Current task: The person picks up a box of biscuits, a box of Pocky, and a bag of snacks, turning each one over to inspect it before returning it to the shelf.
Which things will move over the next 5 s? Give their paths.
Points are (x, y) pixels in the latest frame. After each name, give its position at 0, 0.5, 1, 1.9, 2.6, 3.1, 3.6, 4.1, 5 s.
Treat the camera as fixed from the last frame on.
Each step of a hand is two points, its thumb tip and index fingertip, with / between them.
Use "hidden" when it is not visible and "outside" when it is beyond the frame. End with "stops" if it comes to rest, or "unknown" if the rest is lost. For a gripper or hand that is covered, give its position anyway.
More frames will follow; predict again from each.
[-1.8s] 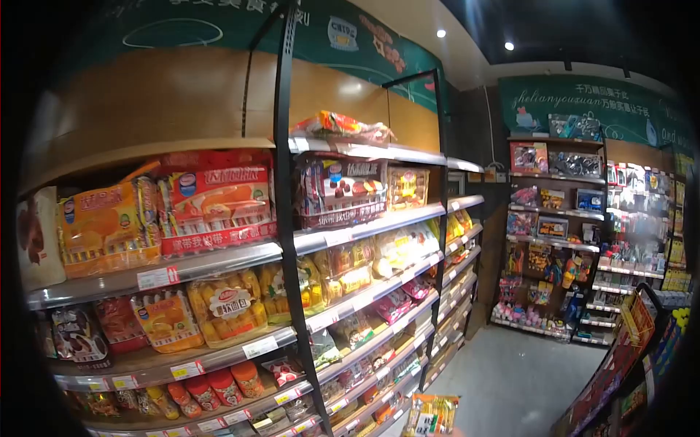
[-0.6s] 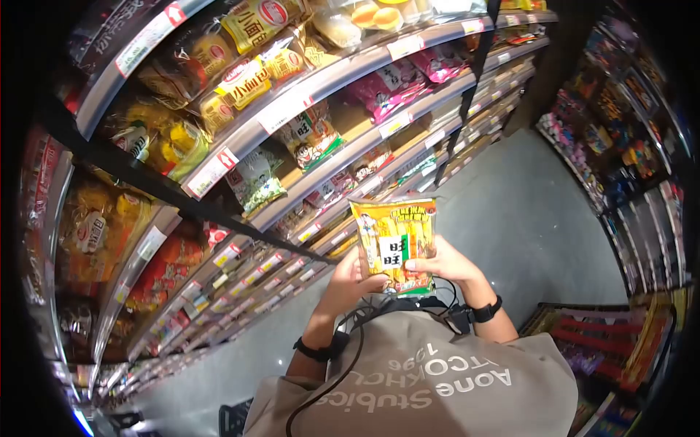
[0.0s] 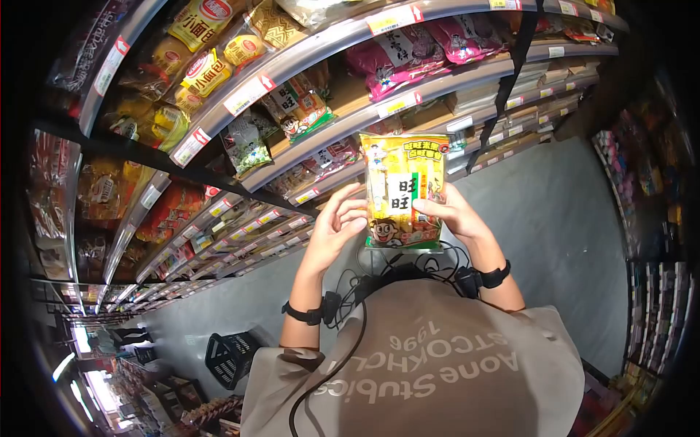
yellow Want Want rice cracker bag: (405, 191) (429, 184) (423, 179) (451, 204) (454, 199) (462, 197) (458, 201) (456, 202) (372, 183)
left hand: (367, 223)/(360, 188) (411, 231)/(410, 199) (426, 230)/(415, 202) (419, 243)/(410, 209) (421, 262)/(422, 249) (423, 252)/(425, 250) (420, 257)/(424, 263) (421, 263)/(423, 269) (387, 248)/(389, 236)
right hand: (416, 205)/(405, 186) (446, 198)/(434, 178) (453, 228)/(468, 171) (471, 220)/(453, 187) (481, 214)/(460, 182) (488, 212)/(472, 180) (494, 217)/(476, 186) (496, 217)/(481, 185) (384, 198)/(374, 174)

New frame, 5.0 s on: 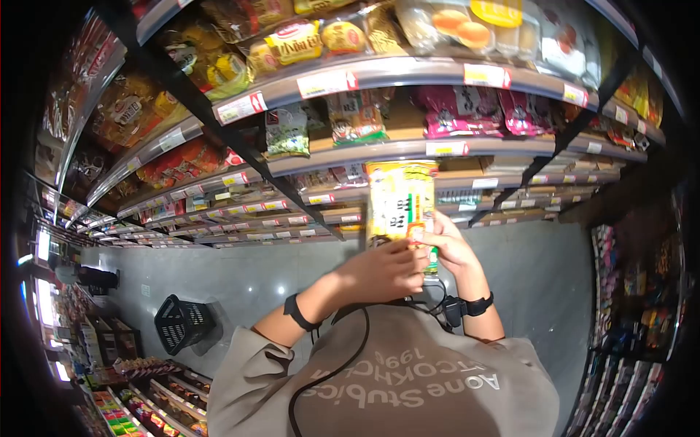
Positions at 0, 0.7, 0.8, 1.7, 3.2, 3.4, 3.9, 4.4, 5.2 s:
yellow Want Want rice cracker bag: (401, 213) (408, 128) (404, 125) (365, 125) (370, 130) (370, 130) hidden hidden hidden
left hand: (406, 281)/(412, 271) (336, 140)/(354, 127) (334, 139)/(352, 126) (351, 123)/(335, 111) (289, 276)/(288, 282) (293, 361)/(292, 361) (300, 412)/(303, 410) (259, 405)/(264, 404) (226, 380)/(230, 380)
right hand: (417, 235)/(413, 208) (405, 131)/(407, 114) (401, 124)/(403, 108) (369, 105)/(384, 90) (364, 207)/(357, 205) (294, 254)/(289, 249) (214, 331)/(213, 326) (274, 269)/(279, 266) (174, 286)/(178, 285)

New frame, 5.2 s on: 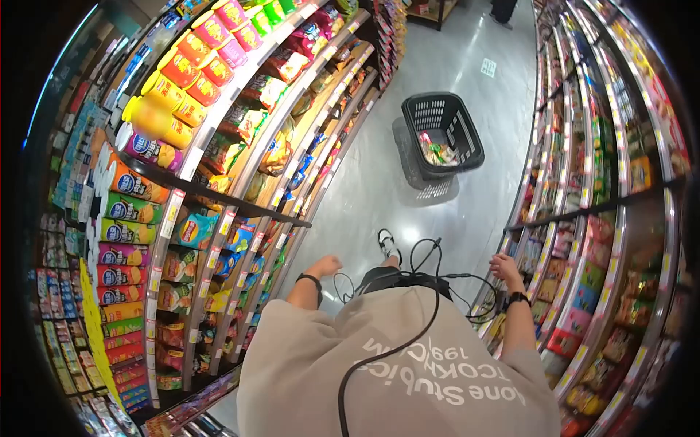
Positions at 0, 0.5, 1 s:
left hand: (342, 266)/(341, 265) (371, 197)/(371, 200) (350, 220)/(349, 225)
right hand: (495, 257)/(493, 257) (496, 214)/(494, 217) (470, 155)/(468, 158)

